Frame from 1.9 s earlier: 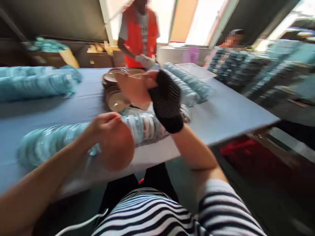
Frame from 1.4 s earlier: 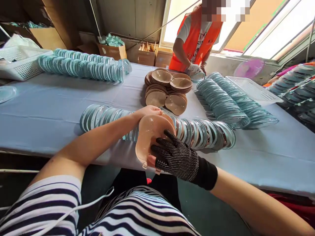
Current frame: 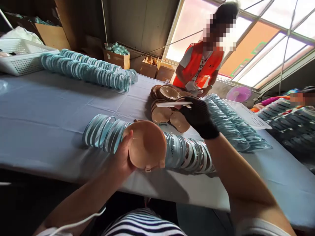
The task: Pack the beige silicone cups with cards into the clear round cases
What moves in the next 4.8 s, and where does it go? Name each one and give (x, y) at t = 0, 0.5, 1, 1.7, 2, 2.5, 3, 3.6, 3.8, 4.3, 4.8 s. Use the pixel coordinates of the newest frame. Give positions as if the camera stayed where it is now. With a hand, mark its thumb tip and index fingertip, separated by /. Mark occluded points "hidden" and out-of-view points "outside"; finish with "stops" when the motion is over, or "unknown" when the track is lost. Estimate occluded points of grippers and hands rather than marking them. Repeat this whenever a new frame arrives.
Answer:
beige silicone cup pair: hidden (154, 138) (181, 149) (215, 162) (212, 163) (198, 161) (189, 160) (178, 151) (180, 153) (174, 152) (174, 152)
small printed card packet: (173, 104) (160, 154) (183, 160) (210, 167) (207, 168) (192, 163) (185, 162) hidden hidden hidden hidden
row of empty clear round cases: (116, 136) (116, 136) (116, 136) (133, 141) (133, 142) (132, 160) (131, 160) (130, 162) (131, 163) (132, 161) (135, 160)
right hand: (172, 109)/(171, 110) (187, 173)/(189, 141) unknown

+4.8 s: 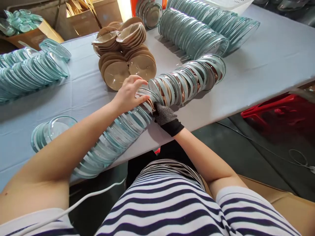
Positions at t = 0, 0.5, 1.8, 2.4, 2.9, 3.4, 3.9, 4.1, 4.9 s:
row of clear round cases with beige cups: (188, 81) (188, 81) (183, 83) (184, 82) (180, 86) (181, 89) (174, 96) (167, 110) (156, 126)
row of empty clear round cases: (112, 138) (110, 139) (93, 128) (88, 122) (66, 132) (67, 129) stops
left hand: (148, 97)/(147, 87) (150, 103)/(142, 107) (127, 127)/(125, 106) (127, 120)/(118, 96) (128, 115)/(121, 93) (148, 109)/(156, 92) (159, 118)/(162, 89) (159, 139)/(155, 107) (138, 103)/(131, 91)
right hand: (151, 109)/(150, 107) (150, 117)/(150, 115) (141, 105)/(140, 93) (150, 97)/(145, 91) (160, 100)/(152, 95) (216, 50)/(218, 52) (194, 58)/(193, 62) unknown

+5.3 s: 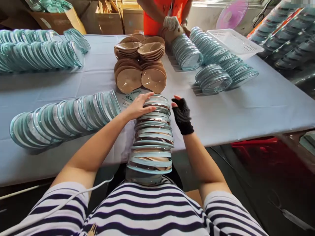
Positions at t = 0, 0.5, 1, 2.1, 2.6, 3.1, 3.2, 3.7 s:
row of clear round cases with beige cups: (152, 139) (152, 135) (149, 137) (158, 123) (156, 129) (155, 132) stops
left hand: (156, 108)/(154, 93) (154, 108)/(152, 94) (151, 107)/(149, 94) (147, 87)/(147, 79) (150, 85)/(150, 81) (151, 81)/(154, 82) (151, 81)/(154, 82) (152, 83)/(155, 85)

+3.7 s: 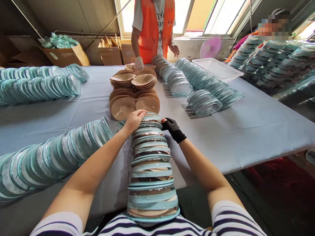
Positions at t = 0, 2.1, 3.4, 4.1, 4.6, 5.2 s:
row of clear round cases with beige cups: (151, 165) (154, 170) (154, 172) (155, 172) (156, 173) (155, 168)
left hand: (145, 112)/(148, 113) (151, 120)/(154, 117) (156, 125)/(158, 117) (158, 135)/(158, 119) (160, 137)/(160, 120) (154, 136)/(154, 119)
right hand: (162, 117)/(161, 123) (136, 118)/(142, 122) unknown

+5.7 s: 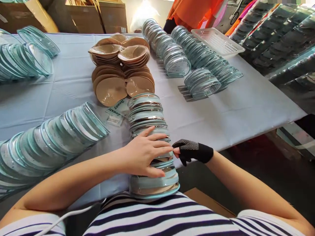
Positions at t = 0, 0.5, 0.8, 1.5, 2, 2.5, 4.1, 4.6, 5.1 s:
row of clear round cases with beige cups: (152, 144) (147, 138) (146, 141) (141, 141) (146, 137) (149, 139) (126, 137) (133, 138) (142, 141)
left hand: (166, 178)/(177, 151) (159, 168)/(166, 162) (154, 182)/(164, 165) (147, 175)/(160, 166) (153, 178)/(159, 162) (148, 172)/(158, 162) (143, 181)/(139, 179) (137, 179)/(138, 171) (127, 171)/(111, 159)
right hand: (172, 151)/(176, 156) (165, 141)/(166, 142) (163, 139)/(165, 138) (137, 132)/(136, 126) (160, 174)/(159, 170) (165, 172)/(170, 177) (104, 141)/(106, 141) (143, 90)/(145, 83) (175, 107)/(167, 106)

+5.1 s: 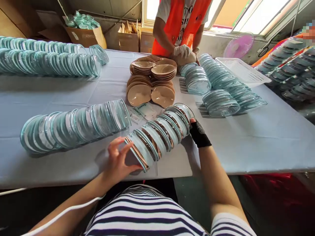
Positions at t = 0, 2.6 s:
row of clear round cases with beige cups: (160, 136) (261, 144)
row of empty clear round cases: (76, 127) (152, 144)
left hand: (140, 160)/(132, 144) (100, 151)/(112, 140)
right hand: (192, 118)/(184, 116) (191, 145)/(185, 135)

